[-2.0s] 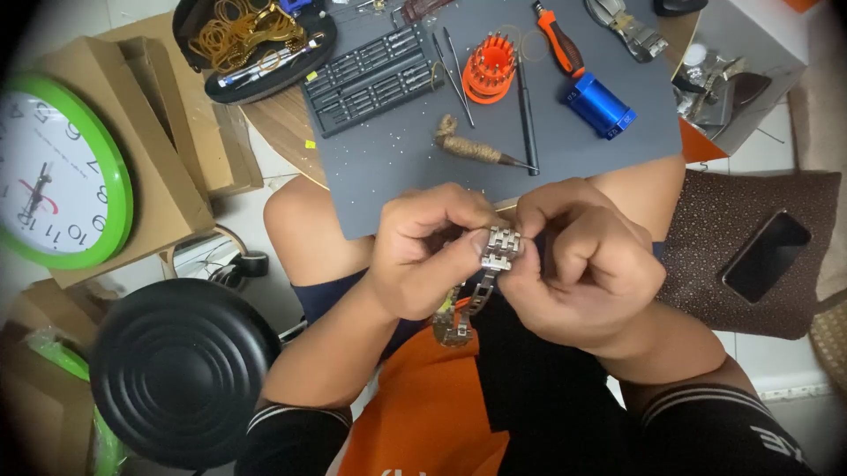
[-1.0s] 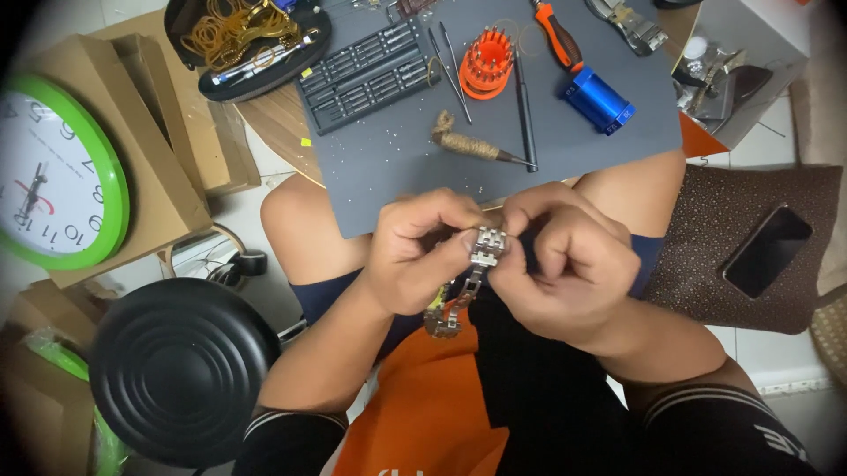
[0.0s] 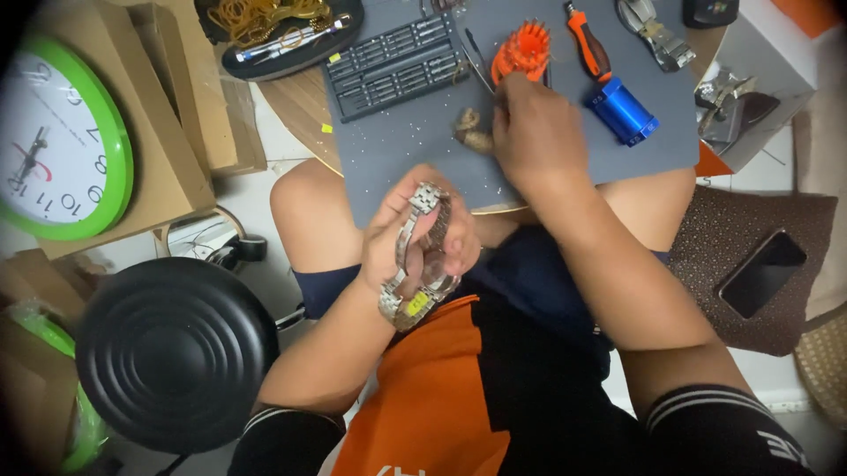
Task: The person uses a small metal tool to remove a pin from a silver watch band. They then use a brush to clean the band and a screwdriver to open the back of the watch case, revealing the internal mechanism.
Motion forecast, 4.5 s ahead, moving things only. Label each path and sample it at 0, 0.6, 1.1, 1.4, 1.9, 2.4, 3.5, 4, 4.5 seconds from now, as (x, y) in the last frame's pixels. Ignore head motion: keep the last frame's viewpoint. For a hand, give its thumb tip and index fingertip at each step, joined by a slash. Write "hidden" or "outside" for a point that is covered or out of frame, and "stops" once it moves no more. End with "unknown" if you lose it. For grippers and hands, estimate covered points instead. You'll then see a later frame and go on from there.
silver metal-band wristwatch: (417, 260) (423, 260) (455, 264) (505, 298) (515, 302) (513, 301) (500, 287) (511, 290) (508, 287)
metal tweezers: (478, 63) (532, 105) (699, 235) (710, 324) (718, 336) (707, 328) (721, 322) (678, 327) (671, 321)
left hand: (438, 212)/(445, 202) (433, 203)/(434, 206) (457, 203)/(475, 196) (505, 237)/(521, 237) (512, 239)/(531, 244) (516, 241)/(529, 251) (498, 230)/(514, 238) (511, 233)/(516, 235) (512, 230)/(518, 236)
right hand: (506, 114)/(510, 106) (525, 103)/(523, 81) (647, 224)/(670, 200) (616, 290)/(692, 287) (613, 296)/(692, 300) (609, 298)/(684, 297) (642, 295)/(700, 290) (590, 288)/(654, 301) (591, 288)/(650, 299)

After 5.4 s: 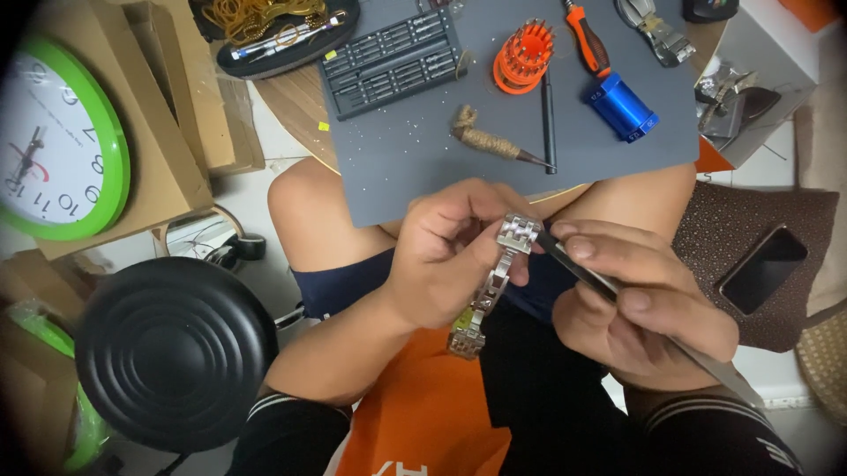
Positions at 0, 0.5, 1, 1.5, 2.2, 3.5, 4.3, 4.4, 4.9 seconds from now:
silver metal-band wristwatch: (494, 286) (497, 290) (463, 271) (493, 293) (496, 293) (470, 276) (499, 286) stops
metal tweezers: (646, 317) (649, 320) (701, 308) (656, 309) (659, 312) (706, 304) (662, 290) stops
left hand: (505, 229)/(522, 231) (505, 235)/(522, 242) (455, 217)/(468, 218) (493, 233)/(503, 243) (503, 236)/(515, 245) (472, 219)/(478, 228) (503, 234)/(514, 239) stops
right hand: (578, 280)/(634, 293) (578, 282)/(635, 301) (636, 283)/(699, 285) (607, 295)/(655, 298) (609, 300)/(657, 298) (686, 302)/(710, 290) (612, 285)/(666, 281) (613, 286)/(661, 279) (599, 291)/(651, 281)

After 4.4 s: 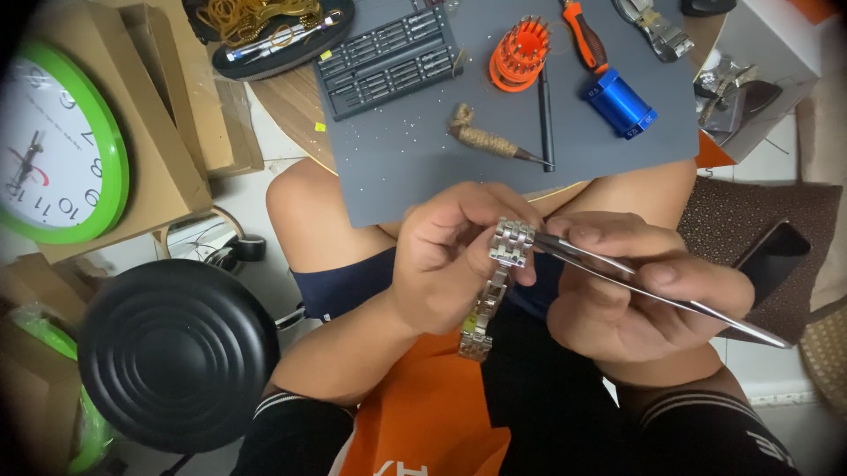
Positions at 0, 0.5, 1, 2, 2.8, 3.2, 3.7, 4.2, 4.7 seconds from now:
silver metal-band wristwatch: (494, 287) (494, 287) (498, 290) (491, 292) (491, 288) (474, 292) (466, 231) (491, 198) (458, 224)
metal tweezers: (658, 290) (656, 294) (663, 291) (658, 303) (660, 297) (677, 262) (632, 72) (570, 108) (565, 73)
left hand: (497, 235)/(511, 240) (499, 234)/(511, 235) (502, 235)/(516, 234) (489, 234)/(498, 240) (501, 226)/(516, 240) (475, 232)/(494, 246) (467, 196)/(468, 188) (474, 190)/(459, 204) (459, 181)/(449, 179)
right hand: (608, 285)/(656, 278) (594, 290)/(646, 280) (655, 295)/(652, 274) (679, 335)/(658, 294) (652, 302)/(646, 288) (621, 227)/(665, 245) (611, 107)/(626, 102) (569, 145)/(585, 105) (564, 122)/(571, 92)

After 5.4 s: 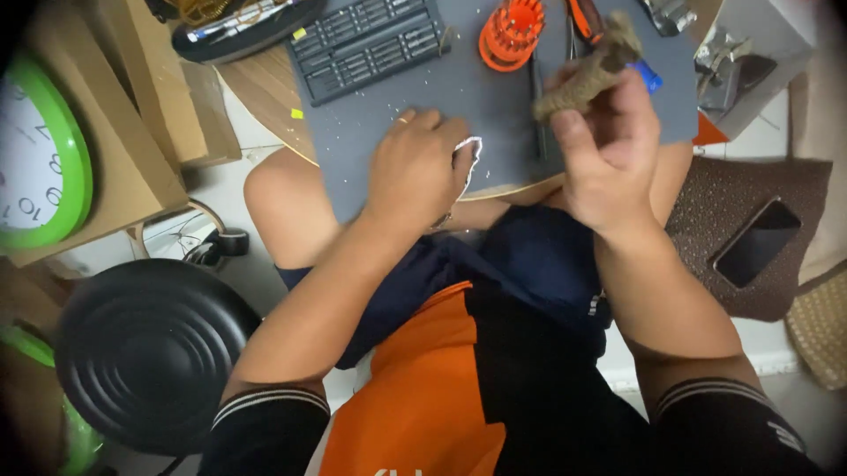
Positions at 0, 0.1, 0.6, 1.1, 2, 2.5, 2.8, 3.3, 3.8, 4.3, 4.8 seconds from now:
twine-wrapped awl: (577, 87) (562, 95) (528, 120) (520, 123) (516, 131) (512, 132) (504, 137) (494, 134) (498, 126) stops
blue metal cylinder: (644, 77) (644, 77) (644, 77) (644, 77) (644, 77) (644, 77) (644, 77) (644, 77) (644, 77) (644, 77) (628, 63)
right hand: (564, 110)/(573, 80) (545, 114)/(556, 85) (519, 136)/(525, 112) (511, 140)/(522, 110) (517, 139)/(511, 115) (513, 142)/(511, 122) (509, 146)/(510, 124) (496, 140)/(502, 128) (492, 136)/(510, 122) (490, 145)/(511, 104) (622, 83)/(657, 59)

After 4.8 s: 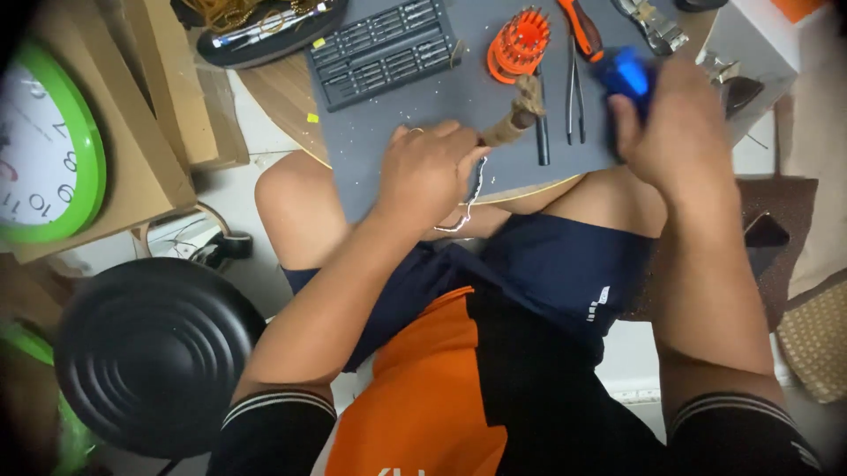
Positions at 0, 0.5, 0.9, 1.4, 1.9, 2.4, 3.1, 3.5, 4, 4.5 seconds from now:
silver metal-band wristwatch: (472, 198) (475, 203) (474, 198) (477, 203) (450, 191) (453, 209) (504, 249) (448, 250) (428, 251) (454, 255)
twine-wrapped awl: (507, 127) (509, 136) (511, 130) (511, 131) (465, 46) (482, 47) (558, 87) (557, 33) outside (597, 5)
blue metal cylinder: (627, 79) (588, 137) (760, 59) (569, 150) (638, 100) (612, 100) (638, 89) stops
left hand: (483, 150)/(460, 162) (481, 153)/(459, 165) (481, 151)/(459, 162) (483, 151)/(464, 161) (471, 125)/(454, 149) (493, 138)/(501, 148) (551, 194)/(523, 213) (474, 187)/(494, 188) (444, 140)/(454, 146) (462, 128)/(479, 130)
right hand: (621, 99)/(653, 79) (586, 169)/(613, 100) (695, 123)/(708, 87) (575, 179)/(596, 110) (623, 123)/(647, 81) (602, 123)/(629, 84) (534, 126)/(508, 108) outside (578, 14)/outside (473, 230)/(442, 187)

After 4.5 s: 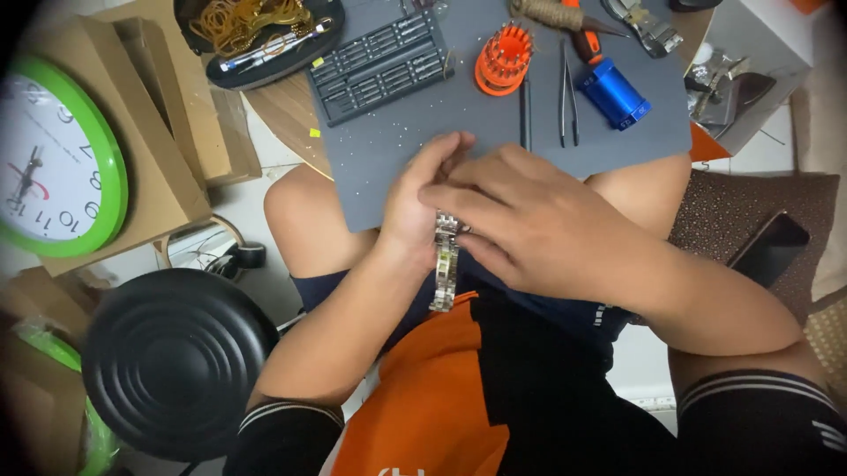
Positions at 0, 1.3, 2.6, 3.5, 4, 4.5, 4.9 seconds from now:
silver metal-band wristwatch: (446, 260) (468, 220) (492, 226) (498, 242) (505, 241) (502, 254) (495, 249)
left hand: (452, 137)/(470, 137) (469, 175)/(475, 170) (483, 213)/(504, 201) (481, 222)/(518, 210) (492, 208)/(500, 230) (499, 200)/(511, 202) (496, 192)/(507, 222)
right hand: (461, 237)/(427, 196) (484, 205)/(480, 143) (513, 200)/(549, 202) (547, 233)/(629, 190) (554, 209)/(623, 159) (556, 204)/(623, 147) (581, 188)/(655, 128)

